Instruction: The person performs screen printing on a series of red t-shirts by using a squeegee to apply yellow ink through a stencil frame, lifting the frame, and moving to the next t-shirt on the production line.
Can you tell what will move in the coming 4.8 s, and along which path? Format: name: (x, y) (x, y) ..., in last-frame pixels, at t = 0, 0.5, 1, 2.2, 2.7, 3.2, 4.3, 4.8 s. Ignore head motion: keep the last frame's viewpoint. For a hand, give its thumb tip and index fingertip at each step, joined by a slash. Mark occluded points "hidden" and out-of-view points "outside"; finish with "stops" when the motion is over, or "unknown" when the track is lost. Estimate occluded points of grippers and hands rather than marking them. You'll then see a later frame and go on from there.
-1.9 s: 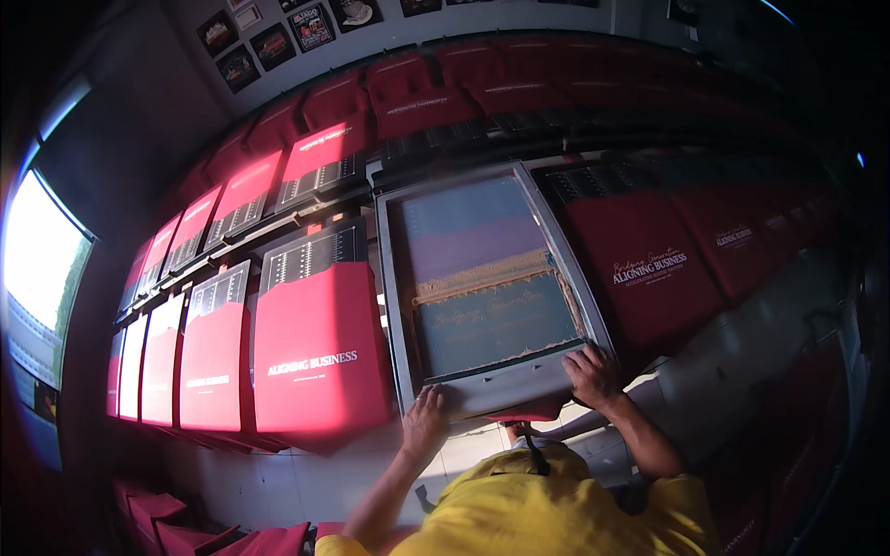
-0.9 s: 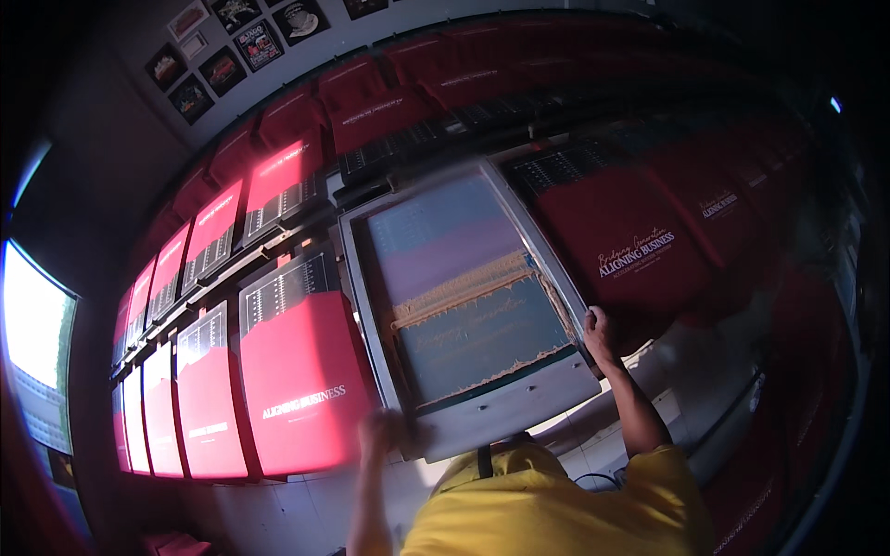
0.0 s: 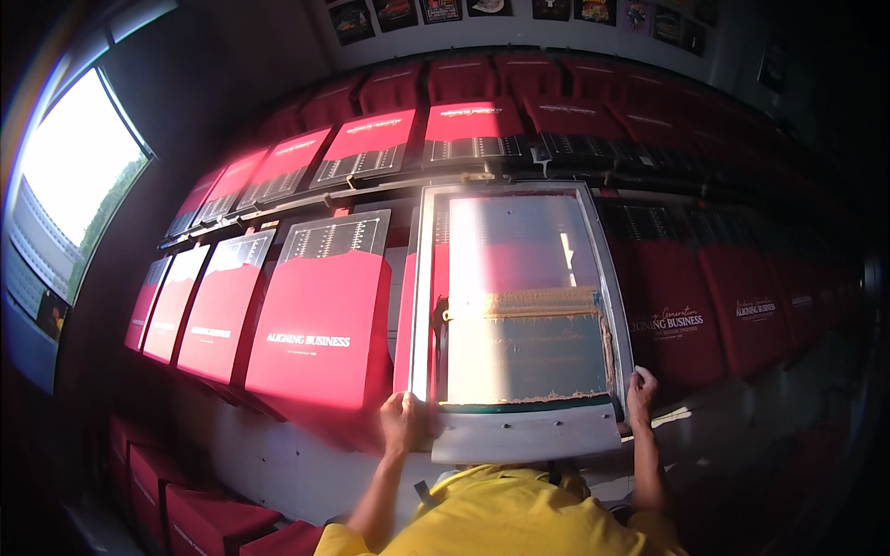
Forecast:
metal screen printing frame: (515, 299) (491, 297) stops
aluminum-handled squeegee: (524, 435) (493, 420) (496, 422) (494, 391) (493, 319) (495, 309) (495, 398) (485, 392)
left hand: (409, 392)/(414, 396) (381, 375)/(385, 382) (385, 379)/(383, 380) (482, 440)/(496, 449) (478, 440)/(485, 456) (476, 441)/(483, 452) (423, 407)/(428, 389) (417, 397)/(423, 390)
right hand: (635, 371)/(636, 367) (605, 366)/(607, 362) (605, 369)/(607, 365) (518, 403)/(515, 387) (511, 322)/(509, 316) (514, 324)/(510, 306) (532, 402)/(528, 390) (539, 403)/(543, 390)

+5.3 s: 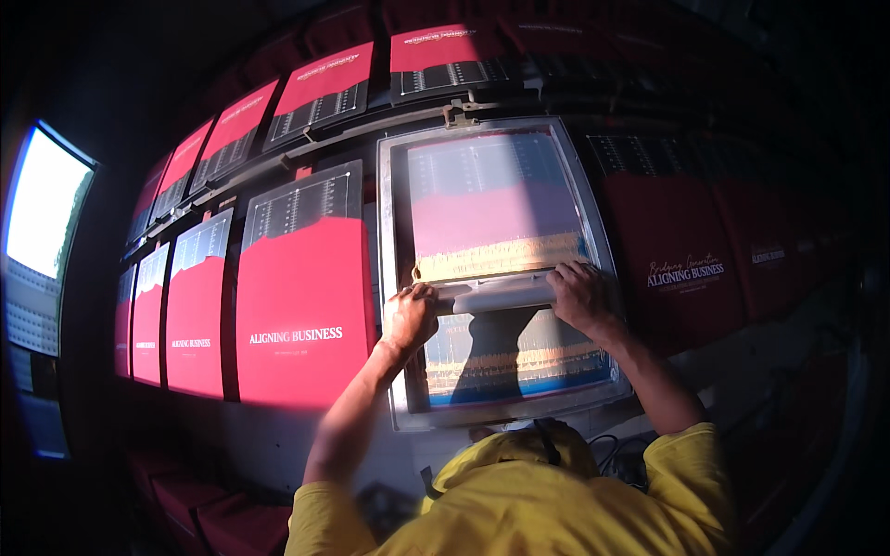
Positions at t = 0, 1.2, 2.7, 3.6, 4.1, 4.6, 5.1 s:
metal screen printing frame: (496, 263) (496, 263) (500, 255) (334, 293) (322, 278) (325, 275) (298, 293)
aluminum-handled squeegee: (494, 293) (492, 275) (524, 392) (360, 423) (337, 400) (340, 400) (320, 405)
left hand: (424, 309)/(431, 296) (422, 293)/(428, 286) (391, 356)/(393, 356) (255, 382)/(264, 385) (246, 359)/(254, 360) (251, 360)/(258, 363) (226, 375)/(228, 370)
right hand: (559, 294)/(556, 285) (557, 276)/(554, 263) (627, 312)/(627, 307) (476, 356)/(477, 346) (443, 340)/(447, 332) (438, 341)/(442, 332) (376, 365)/(386, 344)

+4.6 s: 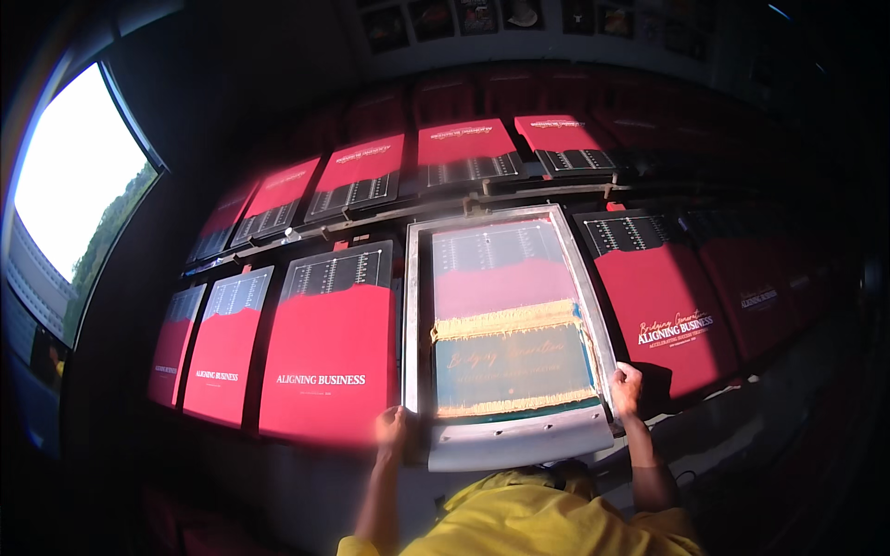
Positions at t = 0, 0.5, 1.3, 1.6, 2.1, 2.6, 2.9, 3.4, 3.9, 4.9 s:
aluminum-handled squeegee: (520, 441) (520, 441) (517, 374) (512, 344) (515, 365) (515, 416) (516, 399) (515, 421) (503, 350) (507, 354)
left hand: (399, 408)/(401, 412) (400, 415)/(395, 412) (511, 456)/(526, 466) (511, 461)/(519, 474) (511, 457)/(517, 470) (453, 435)/(456, 413) (443, 410)/(451, 401) (445, 429)/(452, 412) (437, 358)/(442, 354) (440, 362)/(445, 358)
right hand: (618, 369)/(617, 363) (590, 386)/(599, 366) (538, 389)/(533, 369) (531, 350)/(524, 335) (546, 372)/(546, 363) (556, 417)/(549, 406) (571, 402)/(572, 386) (573, 412)/(571, 405) (563, 348)/(560, 336) (568, 354)/(566, 343)

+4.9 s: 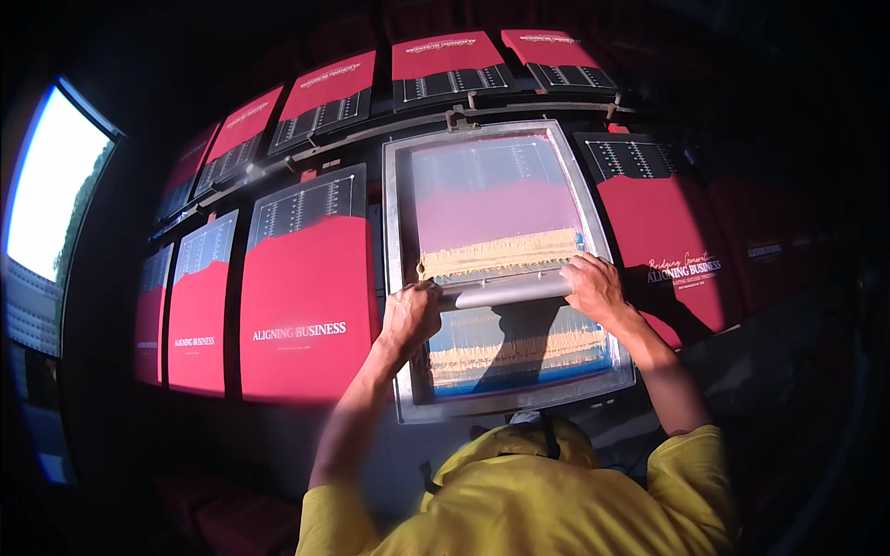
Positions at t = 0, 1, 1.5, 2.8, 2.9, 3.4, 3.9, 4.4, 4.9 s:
metal screen printing frame: (499, 260) (503, 258) (501, 253) (331, 277) (330, 278) (331, 279) (297, 291) stops
aluminum-handled squeegee: (503, 291) (524, 385) (528, 387) (347, 396) (346, 398) (349, 402) (312, 407) (306, 398) (307, 305)
left hand: (428, 304)/(434, 298) (407, 368)/(393, 352) (395, 358)/(402, 366) (248, 361)/(253, 361) (248, 362)/(253, 361) (252, 364)/(256, 365) (231, 388)/(241, 391) (305, 428)/(321, 435) (314, 418)/(323, 431)
right hand: (572, 291)/(571, 279) (623, 322)/(629, 309) (626, 307)/(626, 304) (448, 335)/(451, 329) (448, 339)/(451, 332) (443, 340)/(445, 333) (359, 374)/(370, 352) (329, 404)/(309, 391) (325, 311)/(316, 303)

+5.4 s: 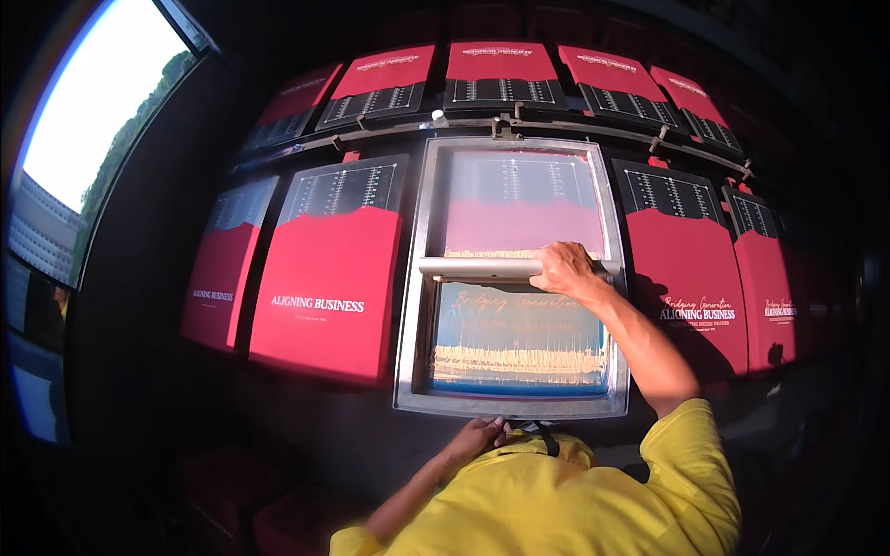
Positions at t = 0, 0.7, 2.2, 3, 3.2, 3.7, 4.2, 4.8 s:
aluminum-handled squeegee: (512, 268) (522, 367) (516, 309) (515, 284) (516, 307) (513, 394) (515, 398) (518, 404)
left hand: (502, 416)/(511, 431) (473, 410)/(478, 378) (439, 311)/(450, 297) (438, 287)/(450, 278) (437, 310)/(445, 301) (437, 406)/(450, 378) (410, 361)/(405, 341) (396, 344)/(400, 347)
right hand: (540, 277)/(543, 262) (550, 372)/(549, 363) (582, 323)/(579, 308) (580, 293)/(578, 280) (585, 319)/(583, 306) (553, 420)/(567, 388) (620, 352)/(632, 342) (629, 340)/(630, 337)

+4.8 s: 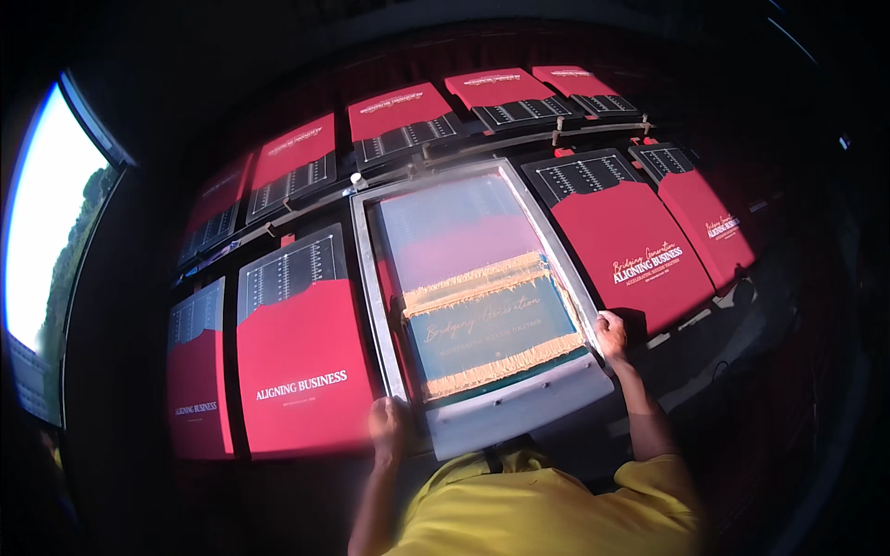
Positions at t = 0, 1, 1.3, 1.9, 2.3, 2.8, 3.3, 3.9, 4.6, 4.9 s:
metal screen printing frame: (473, 289) (314, 339) (312, 338) (310, 339) (296, 349) stops
aluminum-handled squeegee: (521, 411) (345, 449) (344, 445) (346, 446) (318, 455) (310, 429) (309, 361) (312, 424) (305, 422) (309, 437)
left hand: (388, 399)/(392, 401) (248, 426)/(255, 425) (245, 421)/(255, 428) (257, 424)/(259, 426) (279, 484)/(292, 490) (329, 468)/(349, 471) (330, 469)/(337, 481) (329, 467)/(337, 478) (267, 432)/(269, 421) (269, 442)/(269, 430)
right hand: (598, 315)/(598, 313) (438, 376)/(439, 370) (443, 371)/(445, 364) (435, 374)/(440, 368) (346, 476)/(327, 449) (336, 436)/(322, 425) (330, 367)/(318, 352) (331, 429)/(324, 414) (352, 422)/(344, 414) (359, 434)/(354, 430)

